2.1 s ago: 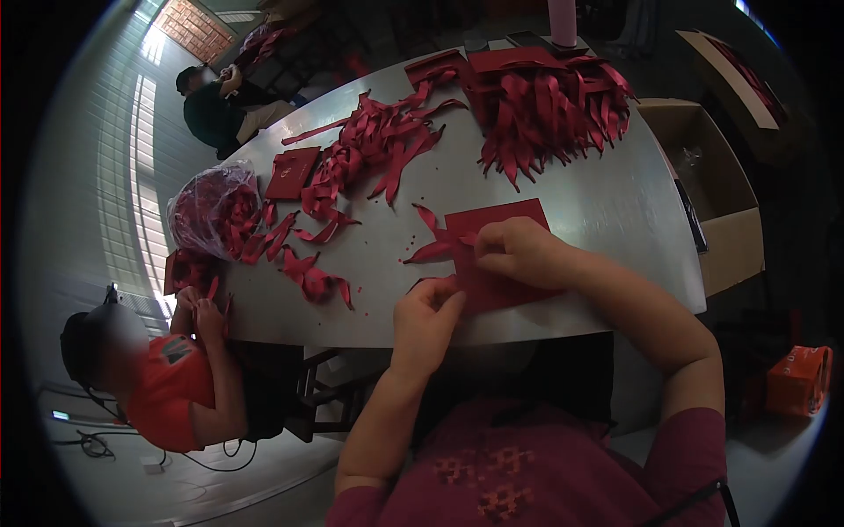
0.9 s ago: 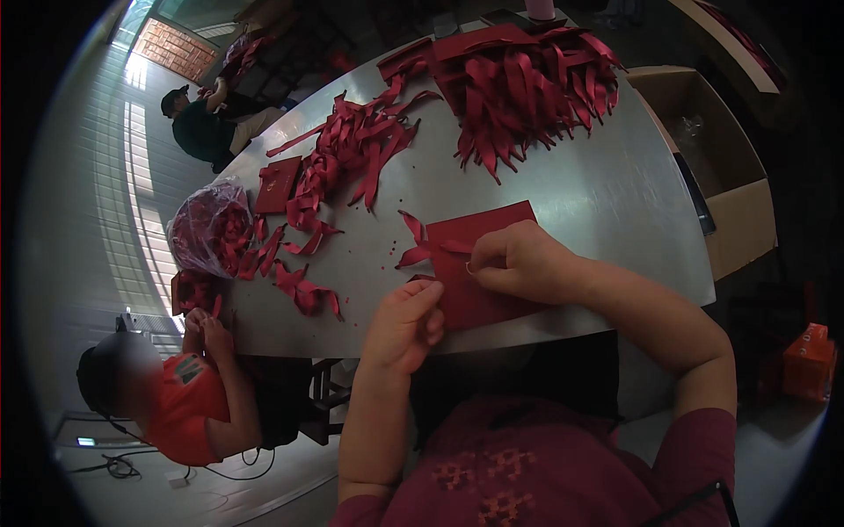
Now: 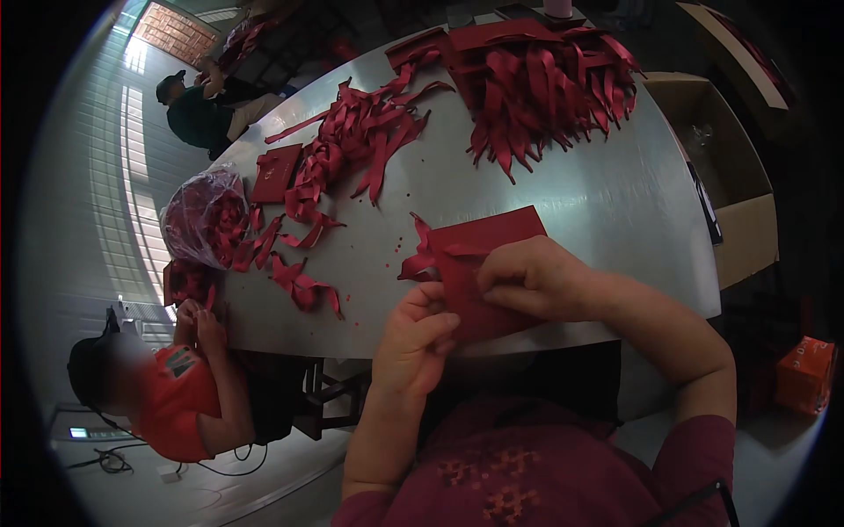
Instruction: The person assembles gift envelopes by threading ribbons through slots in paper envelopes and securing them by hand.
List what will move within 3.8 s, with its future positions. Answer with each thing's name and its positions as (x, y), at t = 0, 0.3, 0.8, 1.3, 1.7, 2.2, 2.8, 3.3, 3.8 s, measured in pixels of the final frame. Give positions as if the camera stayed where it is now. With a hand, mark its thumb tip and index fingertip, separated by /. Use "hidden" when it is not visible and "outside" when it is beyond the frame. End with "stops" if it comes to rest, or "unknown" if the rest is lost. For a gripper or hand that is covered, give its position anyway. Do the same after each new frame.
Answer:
dark red paper envelope with gold logo: (485, 273) (480, 273) (484, 272) (486, 277) (485, 279) (465, 259) (432, 255) (443, 271) (446, 274)
red satin ribbon: (455, 254) (451, 259) (455, 266) (461, 267) (460, 269) (440, 264) (408, 266) (415, 268) (420, 268)
left hand: (452, 316)/(447, 285) (452, 324)/(444, 291) (458, 319)/(464, 301) (456, 311)/(455, 309) (455, 313)/(454, 311) (457, 317)/(444, 313) (421, 312)/(413, 308) (412, 306)/(412, 305) (422, 311)/(422, 313)
right hand: (497, 298)/(493, 287) (494, 301)/(490, 291) (500, 315)/(497, 309) (499, 309)/(502, 301) (495, 312)/(495, 310) (473, 313)/(479, 308) (430, 311)/(437, 305) (446, 306)/(445, 301) (456, 311)/(459, 307)

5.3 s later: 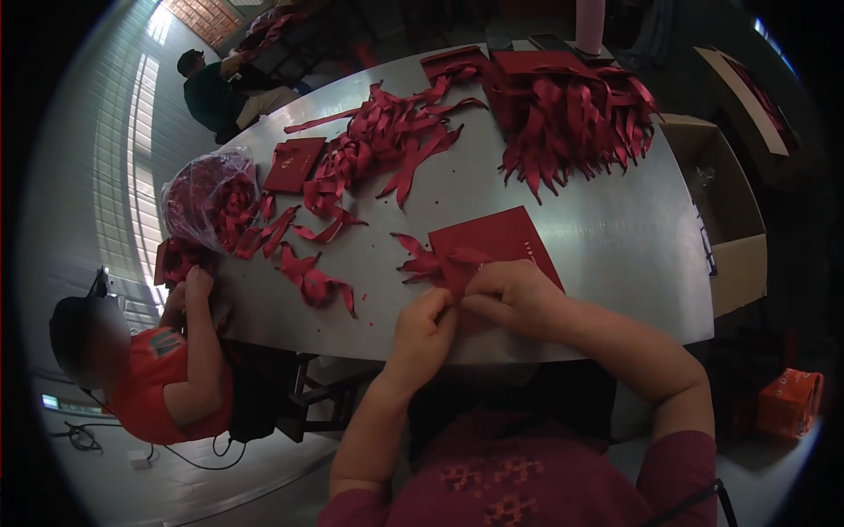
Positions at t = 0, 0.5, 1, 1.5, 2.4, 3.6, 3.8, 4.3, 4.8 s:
dark red paper envelope with gold logo: (496, 263) (486, 272) (475, 279) (468, 282) (463, 274) (461, 276) (462, 276) (457, 279) (452, 274)
red satin ribbon: (463, 258) (466, 261) (454, 256) (434, 267) (402, 263) (397, 261) (397, 261) (381, 268) (380, 283)
left hand: (453, 311)/(452, 305) (455, 319)/(450, 311) (429, 323)/(424, 321) (393, 330)/(388, 326) (375, 279)/(371, 277) (364, 264)/(363, 261) (363, 262)/(361, 261) (335, 264)/(336, 264) (331, 254)/(330, 246)
right hand: (477, 303)/(475, 299) (495, 261)/(499, 254) (492, 243)/(475, 221) (477, 263)/(464, 245) (481, 265)/(456, 246) (484, 252)/(458, 241) (490, 244)/(461, 239) (477, 257)/(457, 249) (470, 327)/(459, 317)

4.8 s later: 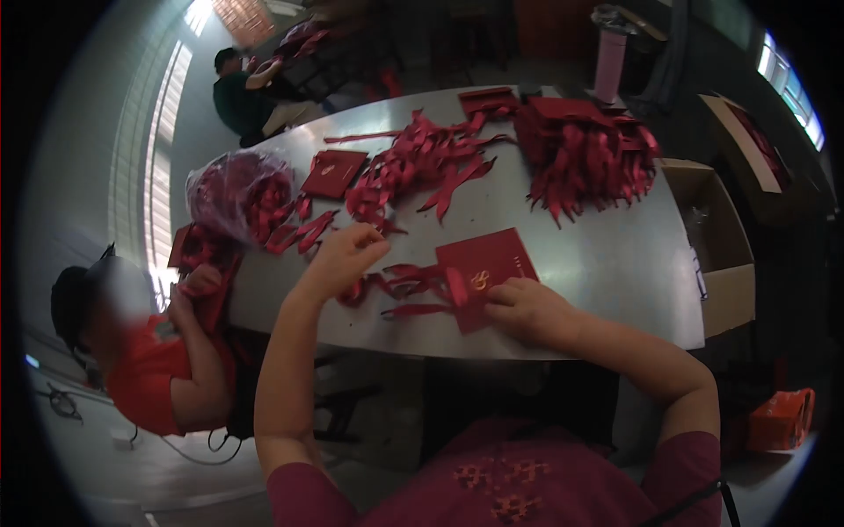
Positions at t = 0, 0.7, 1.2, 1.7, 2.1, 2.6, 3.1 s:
dark red paper envelope with gold logo: (488, 278) (500, 233) (509, 204) (505, 222) (478, 225) (555, 187) (644, 42)
red satin ribbon: (422, 282) (479, 286) (510, 263) (518, 283) (490, 285) (555, 259) (645, 91)
left hand: (382, 251)/(379, 244) (464, 193)/(468, 187) (458, 185)/(463, 170) (448, 213)/(451, 201) (427, 215)/(429, 207) (493, 168)/(497, 158) (468, 160)/(466, 152)
right hand: (500, 325)/(491, 315) (578, 228)/(571, 203) (529, 269)/(508, 258) (498, 300)/(488, 318) (511, 286)/(503, 271) (582, 234)/(588, 216) (667, 70)/(688, 77)

